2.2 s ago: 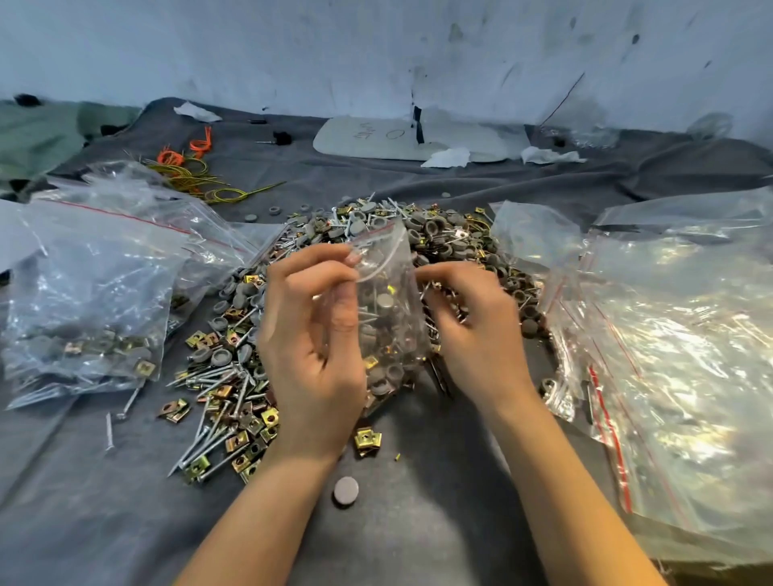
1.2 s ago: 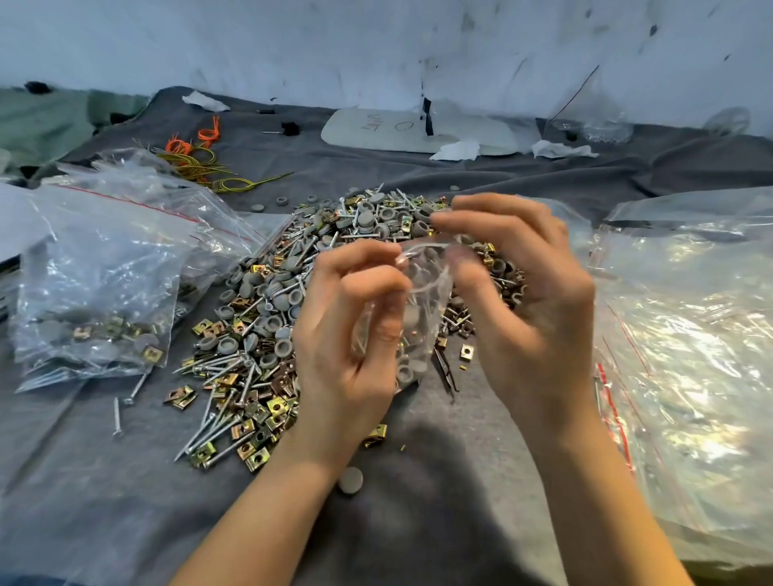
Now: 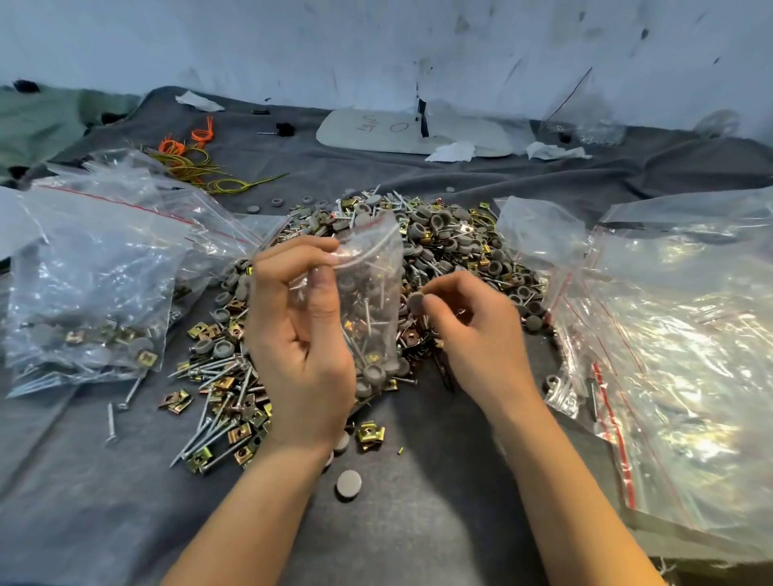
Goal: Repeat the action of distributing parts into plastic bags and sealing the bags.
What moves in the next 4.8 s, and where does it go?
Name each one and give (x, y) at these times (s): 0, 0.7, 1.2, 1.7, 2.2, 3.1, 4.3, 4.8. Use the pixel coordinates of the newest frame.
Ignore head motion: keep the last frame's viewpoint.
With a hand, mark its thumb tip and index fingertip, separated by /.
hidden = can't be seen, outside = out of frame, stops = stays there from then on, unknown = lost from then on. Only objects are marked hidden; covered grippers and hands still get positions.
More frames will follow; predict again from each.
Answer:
clear zip bag of hardware parts: (365, 304) (412, 317) (468, 367) (481, 320) (479, 350) (459, 378) (448, 371) (451, 379)
left hand: (316, 266)/(327, 249) (388, 286)/(399, 280) (415, 307)/(433, 314) (453, 411)/(465, 368) (438, 401)/(446, 359) (460, 425)/(436, 326) (435, 405)/(417, 316) (417, 369)/(433, 341)
right hand: (421, 295)/(415, 294) (454, 277)/(447, 237) (462, 372)/(451, 344) (504, 335)/(470, 320) (473, 395)/(452, 349) (502, 353)/(462, 315) (500, 362)/(455, 347) (507, 355)/(459, 341)

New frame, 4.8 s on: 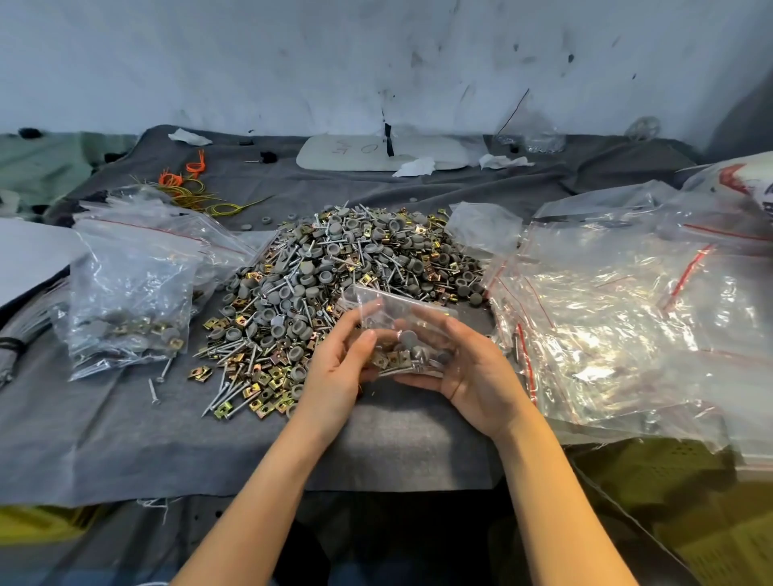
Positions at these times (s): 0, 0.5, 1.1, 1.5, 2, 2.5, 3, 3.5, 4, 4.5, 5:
clear zip bag of hardware parts: (402, 333) (434, 312) (430, 335) (426, 342) (430, 355) (429, 360) (431, 358) (430, 357) (433, 361) (436, 370) (434, 373)
left hand: (378, 329)/(388, 308) (389, 278)/(403, 267) (407, 303)/(408, 273) (400, 318)/(393, 322) (417, 323)/(420, 325) (423, 322)/(422, 327) (421, 322)/(418, 332) (416, 323)/(411, 332) (411, 321)/(409, 336) (442, 329)/(408, 350) (440, 339)/(399, 355)
right hand: (440, 313)/(407, 307) (448, 306)/(442, 303) (452, 307)/(448, 298) (451, 307)/(455, 309) (420, 326)/(418, 319) (436, 327)/(434, 322) (448, 324)/(448, 320) (459, 320)/(469, 318) (476, 321)/(480, 320) (447, 339)/(455, 341) (465, 339)/(472, 352)

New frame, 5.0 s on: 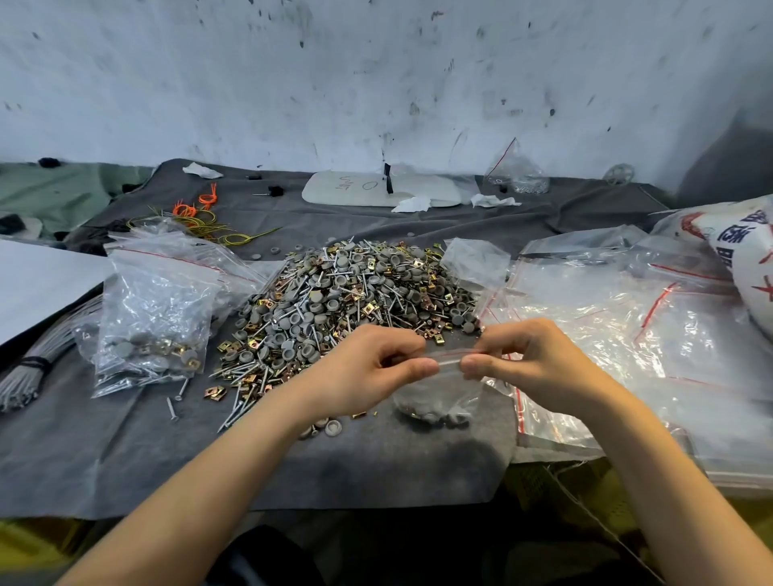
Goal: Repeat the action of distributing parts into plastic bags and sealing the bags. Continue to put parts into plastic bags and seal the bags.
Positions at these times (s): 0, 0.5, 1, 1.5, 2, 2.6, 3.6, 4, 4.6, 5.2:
clear zip bag of hardware parts: (437, 388) (432, 381) (415, 415) (143, 306) (170, 408) stops
clear zip bag with red seal: hidden hidden hidden hidden hidden (465, 327) (398, 454) (372, 453) (369, 455) (359, 425)
silver screw: hidden hidden hidden hidden hidden hidden hidden hidden (360, 308) (390, 483)
left hand: (438, 363)/(403, 377) (427, 348)/(377, 362) (422, 413)/(446, 414) (243, 294)/(178, 230) (448, 395)/(452, 349) (430, 362)/(419, 330) (384, 370)/(383, 420) (334, 375)/(333, 406) (330, 387)/(331, 400) (317, 373)/(324, 388)
right hand: (460, 363)/(466, 374) (466, 346)/(468, 364) (478, 285)/(431, 287) (489, 359)/(483, 356) (463, 299)/(471, 289) (527, 295)/(536, 280) (379, 409)/(372, 390) (382, 322)/(394, 327) (372, 305)/(359, 301) (379, 317)/(359, 313)

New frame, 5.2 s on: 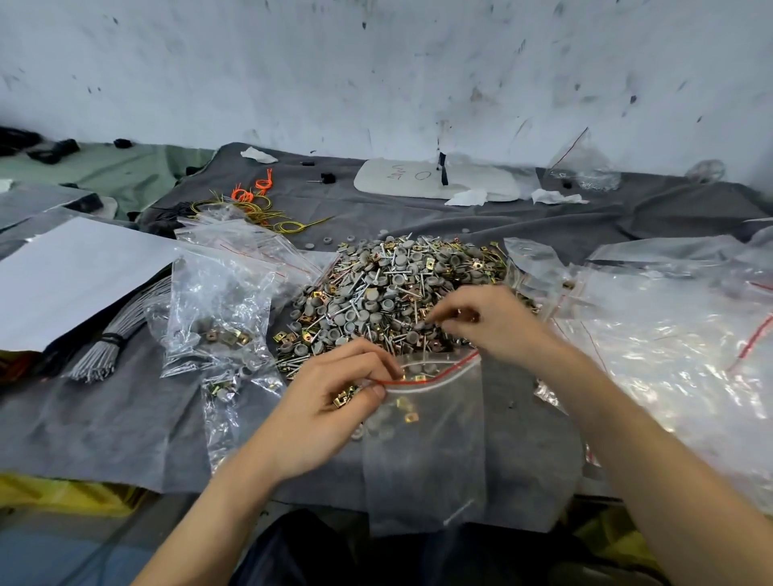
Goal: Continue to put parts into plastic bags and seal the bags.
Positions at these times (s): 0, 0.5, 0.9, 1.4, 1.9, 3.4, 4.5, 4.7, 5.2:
clear zip bag with red seal: (425, 445) (412, 456) (416, 454) (424, 444) (415, 440) (417, 455) (409, 448) (402, 446) (402, 451)
silver screw: (459, 512) (435, 523) (441, 522) (447, 509) (438, 504) hidden hidden hidden hidden
left hand: (384, 384)/(390, 400) (378, 390)/(382, 407) (381, 390)/(382, 408) (388, 384)/(391, 402) (374, 377)/(378, 394) (390, 388)/(396, 404) (376, 387)/(383, 403) (370, 383)/(376, 395) (371, 392)/(376, 411)
right hand: (440, 323)/(421, 319) (416, 347)/(425, 350) (432, 336)/(438, 337) (450, 294)/(445, 292) (440, 351)/(446, 356) (437, 350)/(430, 344) (418, 345)/(414, 336) (440, 357)/(433, 352) (408, 339)/(402, 329)

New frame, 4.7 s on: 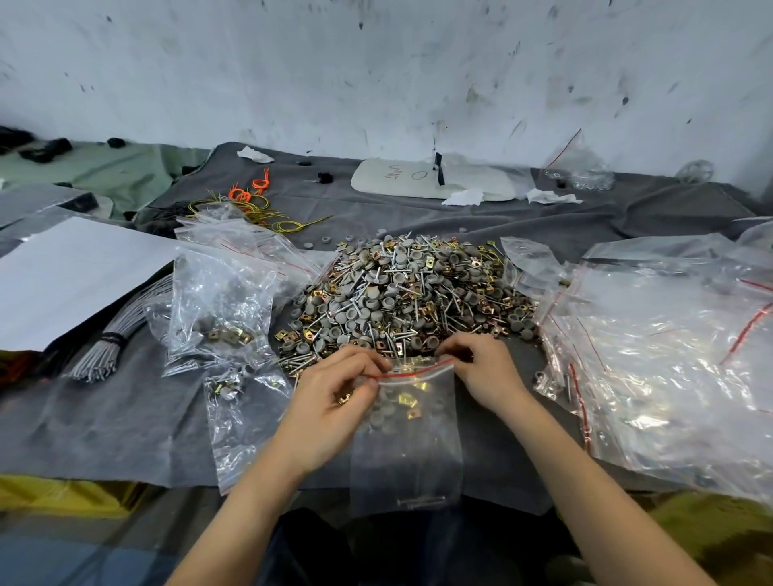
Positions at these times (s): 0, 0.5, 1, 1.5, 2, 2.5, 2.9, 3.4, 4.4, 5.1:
clear zip bag with red seal: (407, 440) (407, 445) (391, 432) (404, 412) (377, 419) (394, 420) (395, 417) (386, 409) (398, 418) (406, 405)
left hand: (375, 379)/(380, 391) (376, 388)/(380, 406) (365, 372)/(368, 390) (384, 334)/(395, 343) (350, 348)/(364, 359) (378, 348)/(390, 356) (375, 344)/(387, 352) (352, 341)/(370, 345) (400, 355)/(404, 352) (395, 343)/(400, 347)
right hand: (441, 354)/(434, 349) (409, 336)/(403, 327) (405, 322)/(406, 317) (404, 315)/(402, 308) (413, 351)/(416, 362) (421, 294)/(425, 289) (399, 336)/(395, 335) (414, 376)/(412, 376) (443, 321)/(443, 308) (469, 299)/(457, 290)

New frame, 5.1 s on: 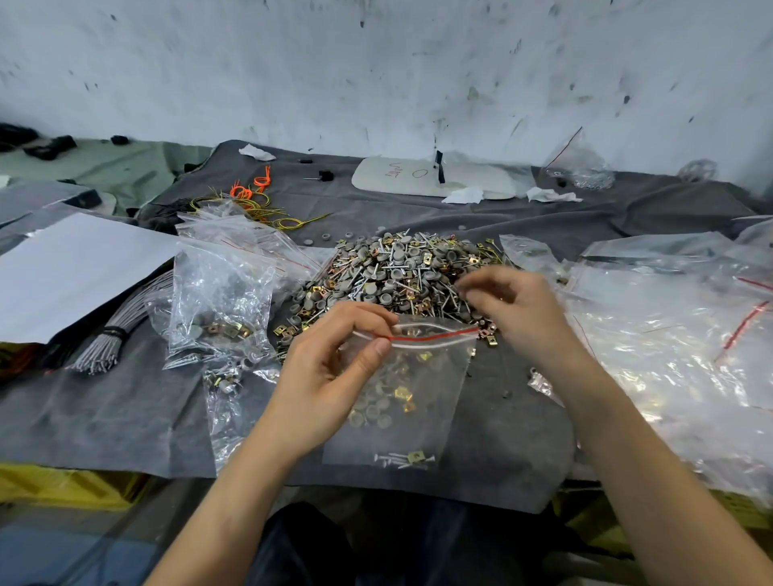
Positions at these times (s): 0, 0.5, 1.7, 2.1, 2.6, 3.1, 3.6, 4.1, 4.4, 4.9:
clear zip bag with red seal: (399, 396) (391, 395) (406, 406) (417, 406) (402, 404) (418, 402) (417, 400) (414, 399) (392, 392) (349, 387)
left hand: (388, 336)/(393, 340) (371, 331)/(375, 333) (393, 349)/(399, 352) (410, 343)/(416, 350) (394, 344)/(399, 350) (408, 340)/(414, 344) (405, 339)/(410, 342) (400, 337)/(405, 339) (369, 335)/(374, 342) (319, 329)/(328, 325)
right hand: (464, 295)/(452, 285) (440, 359)/(435, 347) (476, 334)/(475, 333) (441, 306)/(438, 302) (488, 330)/(492, 328) (441, 316)/(434, 302) (435, 328)/(429, 314) (439, 326)/(427, 310) (443, 323)/(434, 318) (432, 352)/(433, 346)

